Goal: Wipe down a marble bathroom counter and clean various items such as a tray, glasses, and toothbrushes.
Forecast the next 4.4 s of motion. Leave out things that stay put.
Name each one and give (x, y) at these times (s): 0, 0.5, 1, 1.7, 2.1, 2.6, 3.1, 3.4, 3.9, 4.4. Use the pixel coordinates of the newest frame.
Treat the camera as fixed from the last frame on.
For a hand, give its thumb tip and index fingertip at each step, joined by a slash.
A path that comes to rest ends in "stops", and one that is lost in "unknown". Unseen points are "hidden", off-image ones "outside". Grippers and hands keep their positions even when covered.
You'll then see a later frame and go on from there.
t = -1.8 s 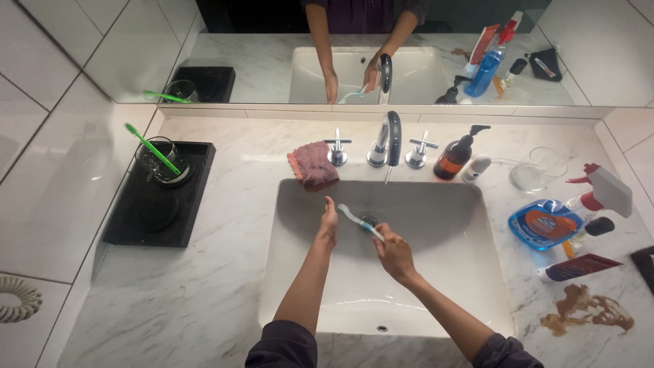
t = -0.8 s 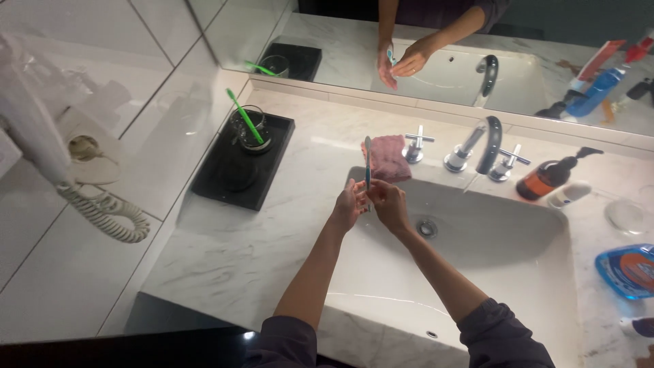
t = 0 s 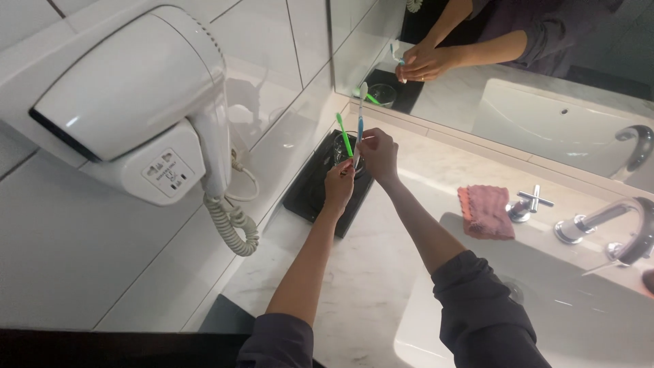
blue and white toothbrush: (361, 125) (339, 123) (337, 137) stops
red and purple tube: outside outside outside outside outside outside outside outside (582, 294) (562, 286)
left hand: (353, 168)/(355, 161) (342, 160)/(342, 149) (356, 167)/(358, 163) (516, 256)/(522, 255) (643, 352)/(650, 353) outside outside (645, 358)/(651, 357) (553, 285)/(551, 277) (516, 251)/(522, 265)
right hand: (360, 143)/(362, 137) (345, 139)/(346, 135) (367, 150)/(363, 148) (523, 268)/(518, 262) outside/(652, 364) outside outside (627, 366)/outside (530, 299)/(541, 294) (537, 288)/(530, 290)

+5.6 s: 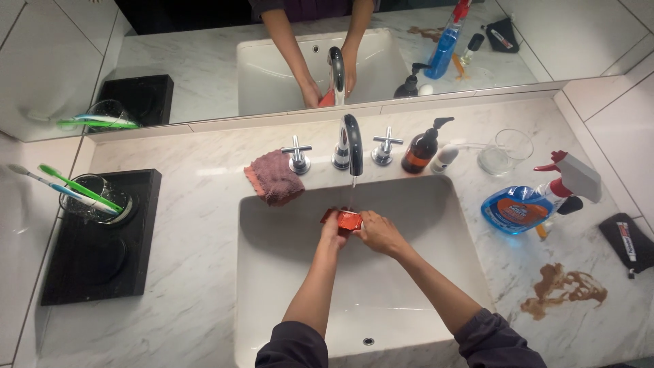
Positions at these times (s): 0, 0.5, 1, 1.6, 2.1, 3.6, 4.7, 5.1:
red and purple tube: (345, 220) (344, 219) (350, 235) (367, 216) (337, 226) (288, 220) (73, 176) (100, 172)
left hand: (340, 205)/(346, 206) (333, 217)/(343, 216) (341, 205)/(359, 212) (353, 210)/(354, 214) (301, 200)/(330, 204) (256, 217)/(282, 217) (128, 207)/(128, 192) (137, 206)/(141, 194)
right hand: (354, 232)/(362, 215) (344, 209)/(352, 200) (341, 194)/(343, 199) (390, 194)/(393, 206) (346, 242)/(352, 233) (288, 228)/(287, 218) (92, 182)/(100, 176) (116, 176)/(110, 155)

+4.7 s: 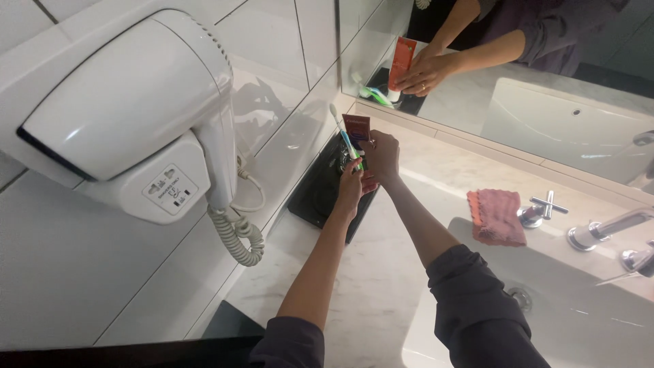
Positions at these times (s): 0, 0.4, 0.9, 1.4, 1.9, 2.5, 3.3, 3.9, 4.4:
red and purple tube: (357, 132) (365, 136) (369, 145) stops
small toothpaste tube: outside outside outside outside outside outside outside outside (619, 358)
left hand: (359, 170)/(361, 158) (364, 173)/(367, 164) (403, 191)/(411, 187) (530, 281)/(539, 280) outside outside outside outside (601, 352)/(598, 349)
right hand: (360, 142)/(365, 140) (369, 144)/(377, 127) (419, 181)/(419, 179) (556, 296)/(555, 293) outside outside outside outside (639, 349)/(629, 344)

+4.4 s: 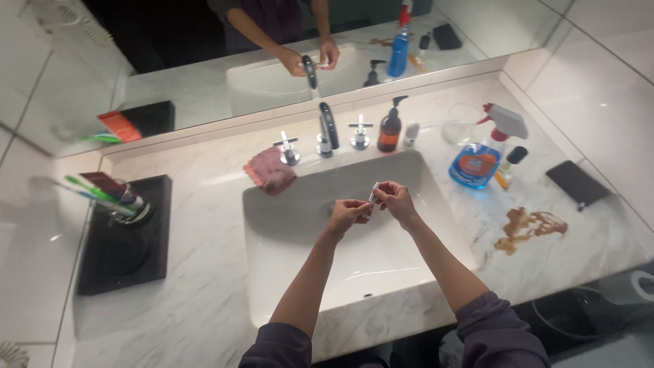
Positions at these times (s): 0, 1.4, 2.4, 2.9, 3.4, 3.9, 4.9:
small toothpaste tube: (372, 200) (351, 173) (305, 197) (240, 192) (129, 187) (131, 202) (131, 202)
left hand: (368, 204)/(370, 204) (334, 177)/(339, 177) (281, 203)/(304, 204) (255, 204)/(259, 201) (192, 220)/(198, 213) (186, 222)/(188, 213) (374, 194)/(382, 192)
right hand: (374, 188)/(373, 188) (356, 169)/(358, 166) (307, 195)/(309, 195) (245, 184)/(244, 180) (135, 178)/(135, 173) (143, 187)/(137, 182) (391, 196)/(390, 196)

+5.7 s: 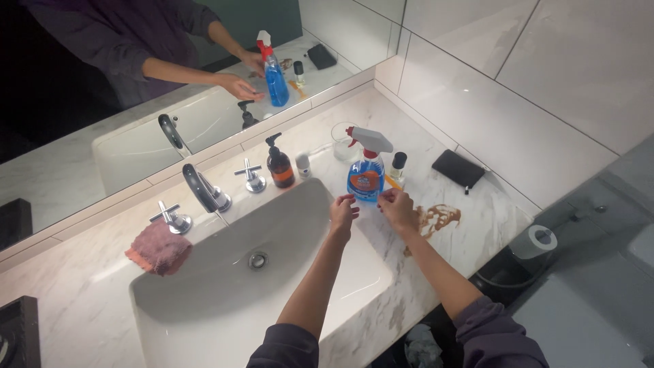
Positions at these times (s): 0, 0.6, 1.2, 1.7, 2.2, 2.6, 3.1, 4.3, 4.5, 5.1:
blue spray cleaner bottle: (366, 175) (374, 165) (407, 143) stops
empty clear drinking glass: (345, 141) (343, 136) (346, 143) (329, 181) (247, 232) (252, 235) (255, 234) (253, 235) (253, 236) (249, 240)
left hand: (350, 201)/(354, 195) (352, 149)/(329, 138) (360, 153)/(332, 137) (337, 184)/(314, 170) (236, 217)/(255, 218) (244, 227)/(261, 225) (240, 228)/(254, 226) (242, 227)/(256, 224) (245, 232)/(257, 228) (236, 221)/(264, 226)
right hand: (377, 196)/(380, 195) (369, 177)/(391, 166) (396, 157)/(423, 150) (346, 171)/(340, 169) (243, 219)/(259, 210) (238, 231)/(248, 231) (263, 251)/(262, 248) (254, 246)/(246, 234) (259, 251)/(259, 250) (245, 211)/(250, 221)

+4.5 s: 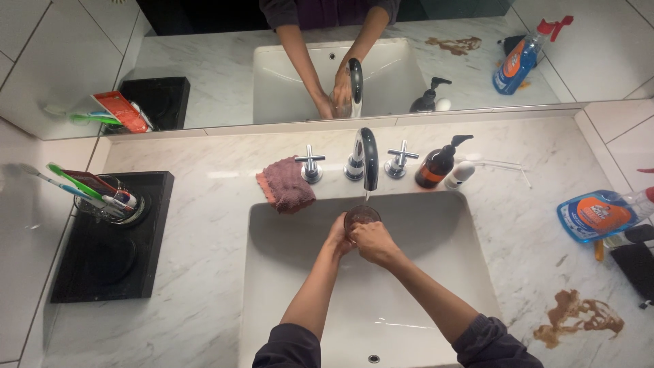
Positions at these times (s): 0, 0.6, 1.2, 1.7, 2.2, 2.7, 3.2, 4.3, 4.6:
empty clear drinking glass: (362, 223) (364, 230) (367, 224) (363, 219) (358, 220) (364, 216) (368, 225) (374, 236) (369, 246)
left hand: (349, 210)/(362, 213) (359, 203)/(379, 219) (352, 200)/(367, 209) (337, 202)/(364, 201) (356, 211)/(371, 217) (350, 200)/(368, 208) (349, 196)/(380, 211) (360, 213)/(373, 232) (363, 223)/(378, 235)
right hand: (361, 240)/(360, 238) (369, 196)/(366, 207) (370, 196)/(369, 210) (357, 197)/(367, 208) (343, 228)/(359, 218) (360, 232)/(362, 229) (357, 209)/(371, 217) (372, 218)/(390, 216) (372, 223)/(384, 217)

